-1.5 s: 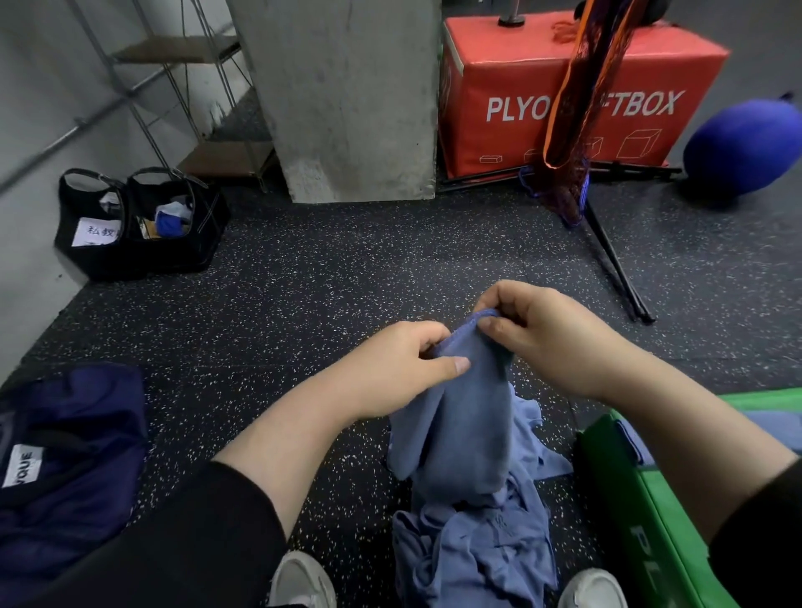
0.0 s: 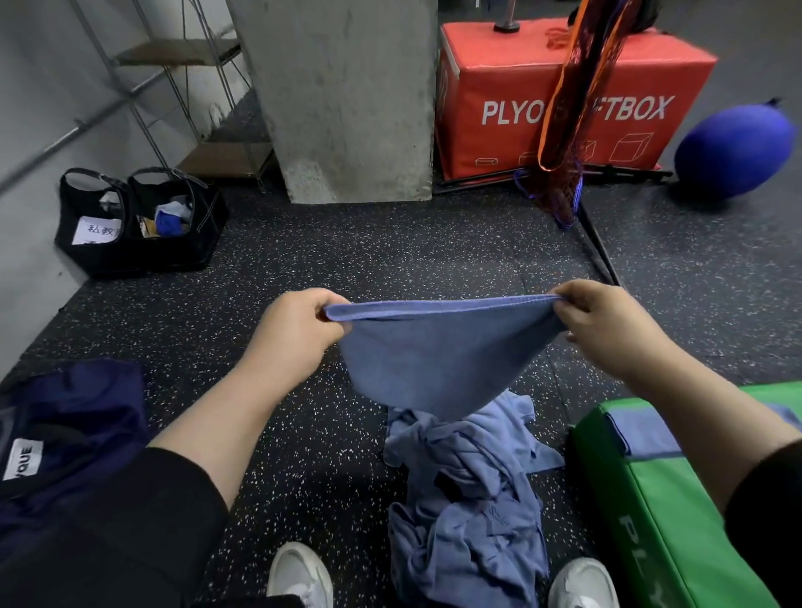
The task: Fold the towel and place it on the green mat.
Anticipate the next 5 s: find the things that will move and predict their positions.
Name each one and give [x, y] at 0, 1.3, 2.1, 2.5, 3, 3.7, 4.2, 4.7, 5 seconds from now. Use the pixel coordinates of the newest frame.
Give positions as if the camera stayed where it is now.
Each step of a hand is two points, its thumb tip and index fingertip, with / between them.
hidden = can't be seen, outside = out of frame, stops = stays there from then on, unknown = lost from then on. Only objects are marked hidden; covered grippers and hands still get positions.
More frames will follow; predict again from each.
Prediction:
blue towel: [445, 351] [409, 362] [428, 394] [412, 365] [428, 346] [429, 377] [423, 393] [433, 373] [440, 385]
left hand: [342, 327]/[355, 317] [395, 275]/[409, 285] [411, 340]/[430, 302] [328, 344]/[346, 342] [301, 293]/[309, 304] [379, 294]/[377, 314] [432, 332]/[439, 322] [417, 323]/[427, 297] [414, 344]/[390, 346]
right hand: [558, 304]/[546, 312] [489, 316]/[485, 286] [426, 309]/[428, 317] [493, 268]/[492, 275] [548, 278]/[536, 283] [488, 309]/[474, 321] [444, 321]/[419, 329] [474, 330]/[449, 331] [482, 321]/[460, 323]

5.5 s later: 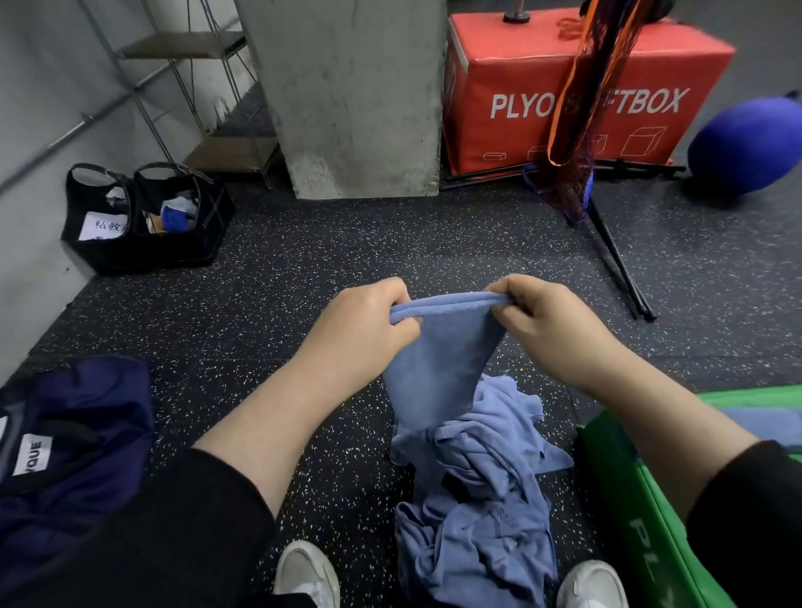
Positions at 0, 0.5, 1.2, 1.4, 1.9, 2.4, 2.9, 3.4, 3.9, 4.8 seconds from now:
blue towel: [441, 357] [452, 387] [438, 358] [446, 370] [445, 371] [458, 366] [477, 373] [498, 360] [563, 369] [762, 452]
left hand: [411, 318]/[405, 320] [419, 326]/[432, 329] [418, 323]/[420, 281] [433, 313]/[425, 269] [420, 291]/[414, 265] [460, 395]/[462, 355] [402, 422]/[409, 411] [404, 408]/[400, 406] [450, 379]/[453, 382] [660, 461]/[654, 451]
right hand: [499, 304]/[485, 310] [482, 326]/[477, 327] [471, 326]/[472, 338] [457, 332]/[468, 348] [479, 310]/[468, 313] [480, 289]/[481, 292] [547, 281]/[543, 285] [588, 296]/[580, 302] [667, 313]/[660, 320] outside

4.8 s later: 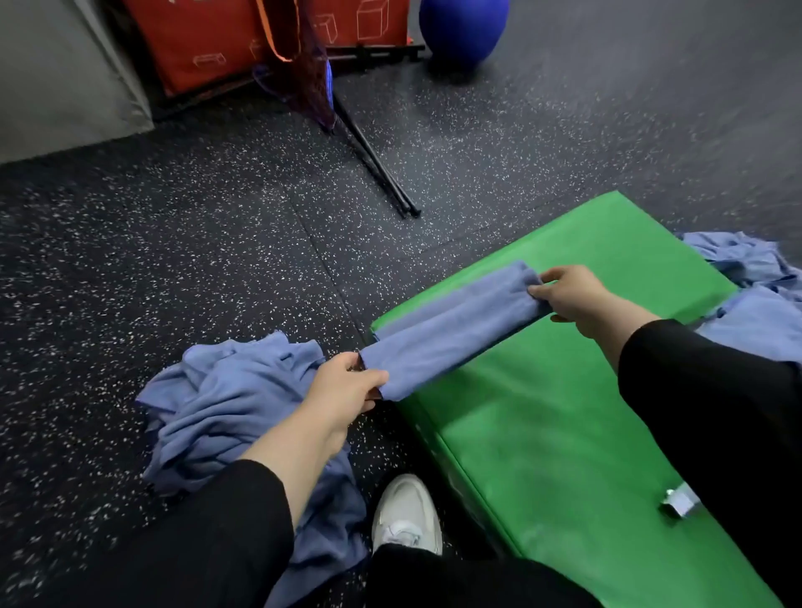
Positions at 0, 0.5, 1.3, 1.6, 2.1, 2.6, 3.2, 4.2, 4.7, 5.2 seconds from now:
blue towel: [454, 333] [450, 302] [438, 308] stops
blue towel: hidden hidden hidden hidden [167, 416] [109, 428] outside outside outside outside
left hand: [387, 377]/[382, 369] [404, 340]/[391, 334] [412, 351]/[401, 341] [233, 374]/[226, 373] [100, 444]/[81, 454] [2, 384]/[21, 358] outside outside outside outside
right hand: [528, 290]/[532, 288] [509, 269]/[518, 264] [444, 302]/[462, 270] [314, 344]/[324, 333] [209, 433]/[218, 404] [103, 329]/[112, 327] outside outside outside outside

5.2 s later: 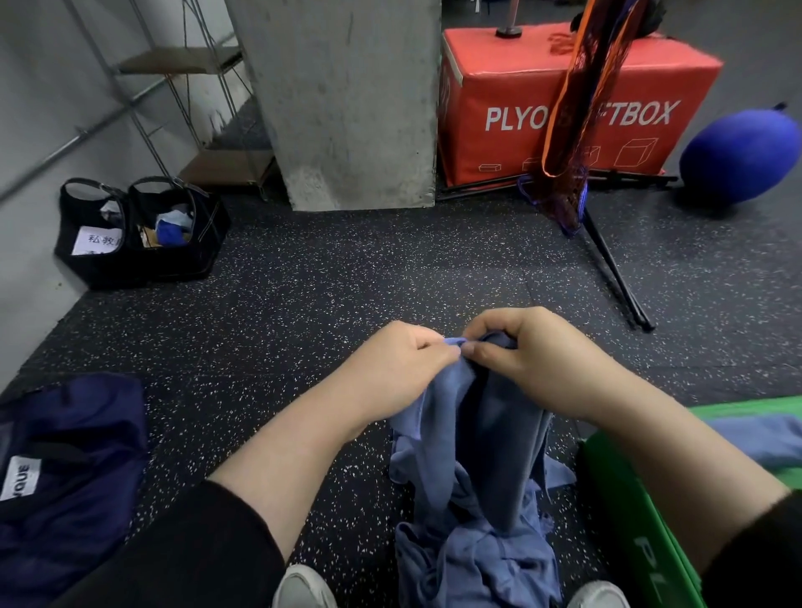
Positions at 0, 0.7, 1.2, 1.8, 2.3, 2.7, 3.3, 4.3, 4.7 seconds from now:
blue towel: [480, 420] [474, 395] [477, 398] [458, 409] [472, 377] [453, 414] [454, 406] [460, 413] [443, 411]
left hand: [455, 351]/[432, 374] [425, 346]/[446, 323] [423, 293]/[394, 335] [452, 328]/[442, 341] [440, 316]/[440, 278] [443, 314]/[426, 332] [464, 342]/[465, 332] [424, 326]/[430, 312] [460, 325]/[455, 336]
right hand: [462, 346]/[465, 354] [518, 320]/[521, 339] [487, 329]/[477, 313] [470, 339]/[474, 325] [498, 323]/[478, 332] [492, 343]/[491, 340] [479, 349]/[461, 357] [489, 330]/[478, 357] [477, 341]/[459, 361]

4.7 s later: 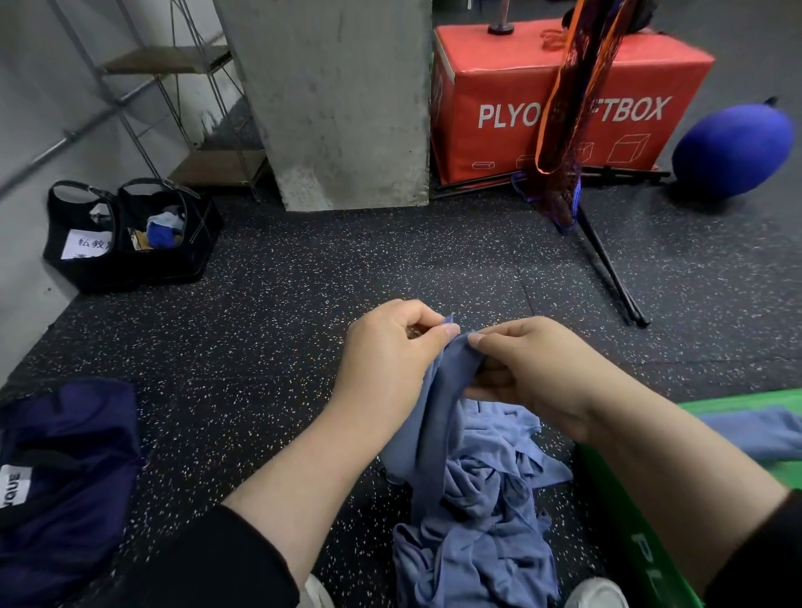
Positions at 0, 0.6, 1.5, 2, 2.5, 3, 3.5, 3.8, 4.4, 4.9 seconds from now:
blue towel: [436, 414] [450, 420] [443, 416] [447, 388] [441, 410] [439, 372] [436, 378] [416, 418] [461, 443] [441, 398]
left hand: [452, 326]/[446, 338] [469, 345]/[477, 346] [391, 361]/[400, 363] [277, 374]/[302, 378] [321, 385]/[343, 359] [313, 319]/[312, 350] [337, 297]/[356, 307] [447, 346]/[438, 352] [436, 384]/[438, 363] [336, 373]/[345, 378]
right hand: [469, 342]/[451, 362] [472, 313]/[454, 331] [508, 313]/[500, 325] [543, 322]/[534, 331] [574, 332]/[560, 337] [577, 314]/[568, 320] [578, 338]/[573, 345] [459, 378]/[454, 321] [449, 352]/[479, 367] [541, 312]/[540, 325]

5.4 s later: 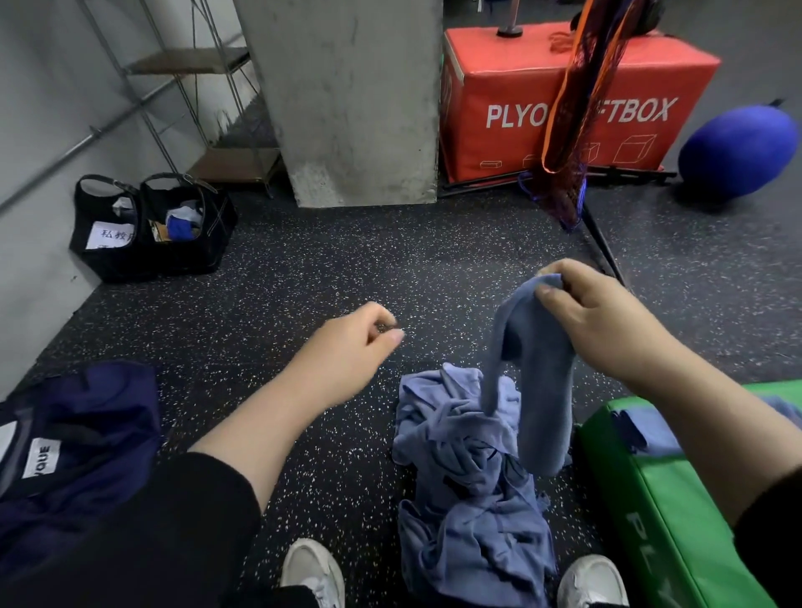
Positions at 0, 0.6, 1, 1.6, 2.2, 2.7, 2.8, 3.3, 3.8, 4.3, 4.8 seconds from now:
blue towel: [536, 370] [495, 399] [480, 337] [443, 342] [447, 387] [452, 335] [462, 334] [467, 383] [437, 347] [440, 369] [446, 356]
left hand: [400, 329]/[396, 329] [438, 366]/[421, 377] [348, 309]/[347, 333] [330, 277]/[332, 305] [445, 316]/[447, 324] [465, 340]/[469, 347] [465, 341]/[461, 366] [449, 365]/[432, 353] [421, 306]/[399, 318] [413, 311]/[396, 314] [420, 319]/[411, 333]
right hand: [538, 282]/[539, 301] [518, 280]/[516, 290] [599, 254]/[584, 269] [567, 284]/[564, 300] [463, 321]/[449, 335] [457, 313]/[443, 332] [475, 325]/[464, 337] [489, 323]/[470, 331] [489, 304]/[485, 314] [492, 301]/[485, 309] [481, 310]/[476, 317]

